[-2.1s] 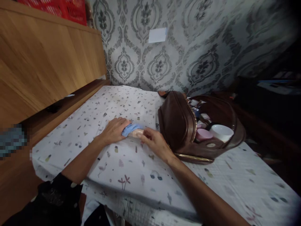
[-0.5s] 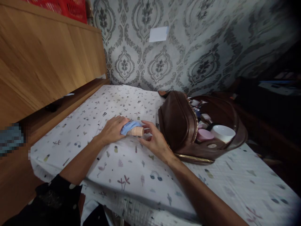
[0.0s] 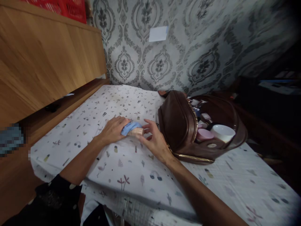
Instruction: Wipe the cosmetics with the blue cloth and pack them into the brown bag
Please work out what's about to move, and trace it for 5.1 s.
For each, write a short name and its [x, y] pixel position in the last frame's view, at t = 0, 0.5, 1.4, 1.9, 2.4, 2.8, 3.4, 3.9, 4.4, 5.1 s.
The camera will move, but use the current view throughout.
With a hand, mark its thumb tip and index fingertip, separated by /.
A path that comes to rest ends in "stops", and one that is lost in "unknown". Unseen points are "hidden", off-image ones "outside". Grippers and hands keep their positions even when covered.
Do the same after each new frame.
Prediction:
blue cloth: [130, 127] [130, 129] [125, 123] [125, 123] [134, 120] [131, 145] [166, 171] [196, 156] [162, 139] [161, 143]
beige cosmetic tube: [135, 132] [135, 133] [134, 123] [138, 135] [141, 151] [148, 144] [281, 197] outside [216, 104] [215, 92]
left hand: [129, 130]/[129, 125] [128, 131]/[129, 126] [133, 129]/[129, 123] [131, 119]/[131, 116] [147, 115]/[135, 128] [144, 152]/[138, 138] [191, 187]/[177, 176] [213, 149]/[201, 153] [171, 133]/[166, 139] [172, 137]/[166, 143]
right hand: [138, 134]/[143, 121] [137, 135]/[142, 121] [144, 128]/[141, 126] [131, 147]/[131, 140] [130, 156]/[131, 144] [147, 152]/[152, 141] outside/[257, 159] outside/[282, 109] [207, 93]/[215, 99] [206, 100]/[207, 95]

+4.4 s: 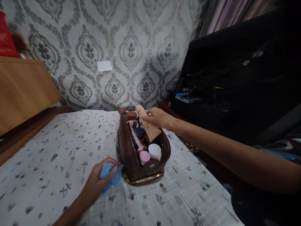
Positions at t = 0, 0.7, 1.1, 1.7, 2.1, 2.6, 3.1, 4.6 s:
blue cloth: [111, 175] [112, 178] [113, 180] [114, 183] [114, 180] [110, 142] [133, 128] [145, 135]
beige cosmetic tube: [148, 124] [142, 117] [147, 132] [143, 130] [142, 129] [143, 129] [144, 127] [152, 127]
left hand: [118, 165]/[117, 170] [119, 169]/[118, 174] [121, 171]/[120, 176] [123, 174]/[121, 178] [121, 171]/[120, 175] [115, 132]/[112, 133] [136, 127]/[138, 129] [141, 137]/[141, 135]
right hand: [140, 116]/[147, 120] [138, 125]/[139, 120] [143, 125]/[141, 127] [138, 129]/[139, 121] [138, 126]/[139, 126] [142, 130]/[140, 128] [142, 123]/[142, 122] [150, 126]/[148, 125]

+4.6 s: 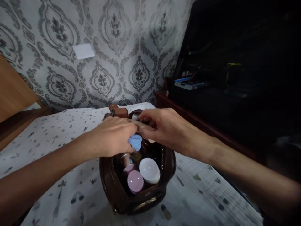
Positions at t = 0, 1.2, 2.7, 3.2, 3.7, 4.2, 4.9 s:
blue cloth: [135, 142] [132, 135] [106, 123] [117, 127] [119, 120] [115, 120] [119, 124]
beige cosmetic tube: [143, 130] [149, 126] [134, 134] [134, 119] [136, 132] [131, 141] [134, 143]
left hand: [130, 145]/[130, 141] [130, 140]/[131, 128] [116, 118]/[111, 119] [122, 127]/[131, 117] [129, 113]/[124, 109] [112, 120]/[124, 111] [115, 123]/[124, 118]
right hand: [141, 128]/[137, 127] [146, 120]/[145, 116] [136, 143]/[129, 136] [134, 124]/[128, 117] [128, 108]/[127, 97] [126, 125]/[129, 122] [126, 124]/[126, 123]

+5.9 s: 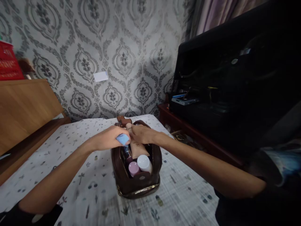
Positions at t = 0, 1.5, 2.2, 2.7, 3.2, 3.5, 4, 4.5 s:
blue cloth: [123, 139] [77, 154] stops
brown leather bag: [136, 161] [136, 161] [136, 158] [135, 158] [135, 159] [135, 162] [137, 166] [134, 170]
left hand: [127, 141]/[128, 143] [105, 133]/[103, 135] [126, 116]/[125, 114] [128, 113]/[127, 111] [128, 119]/[131, 117] [128, 125]/[133, 121] [123, 143]/[123, 131] [126, 140]/[126, 130]
right hand: [129, 135]/[131, 135] [133, 123]/[129, 121] [128, 125]/[125, 125] [131, 122]/[129, 120] [134, 121]/[131, 118] [137, 126]/[133, 123] [148, 138]/[144, 129] [146, 141]/[138, 132]

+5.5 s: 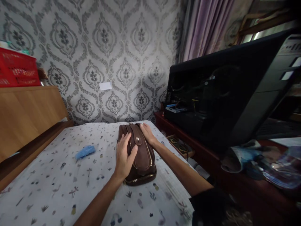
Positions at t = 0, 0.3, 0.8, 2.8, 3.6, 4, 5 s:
left hand: [135, 145]/[131, 134] [134, 145]/[131, 133] [134, 145]/[131, 134] [134, 139]/[129, 130] [126, 124]/[124, 124] [126, 121]/[124, 121] unknown
right hand: [140, 124]/[136, 126] [139, 124]/[133, 126] [142, 139]/[138, 133] [143, 151]/[141, 141] [143, 153]/[142, 139] [142, 152]/[141, 139] [136, 141]/[136, 131]

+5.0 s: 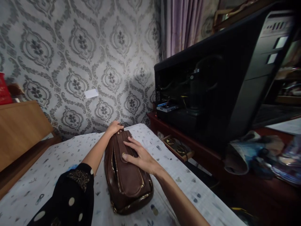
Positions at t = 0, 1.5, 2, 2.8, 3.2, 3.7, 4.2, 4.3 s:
brown leather bag: [127, 171] [123, 168] [122, 168] [122, 168] [122, 169] [120, 172] [120, 173] [121, 170]
right hand: [121, 156]/[122, 142] [121, 171]/[124, 155] [123, 174]/[123, 159] [123, 172]/[123, 159] [128, 170]/[123, 157] [115, 178]/[115, 169] [125, 171]/[118, 158] [126, 172]/[124, 154]

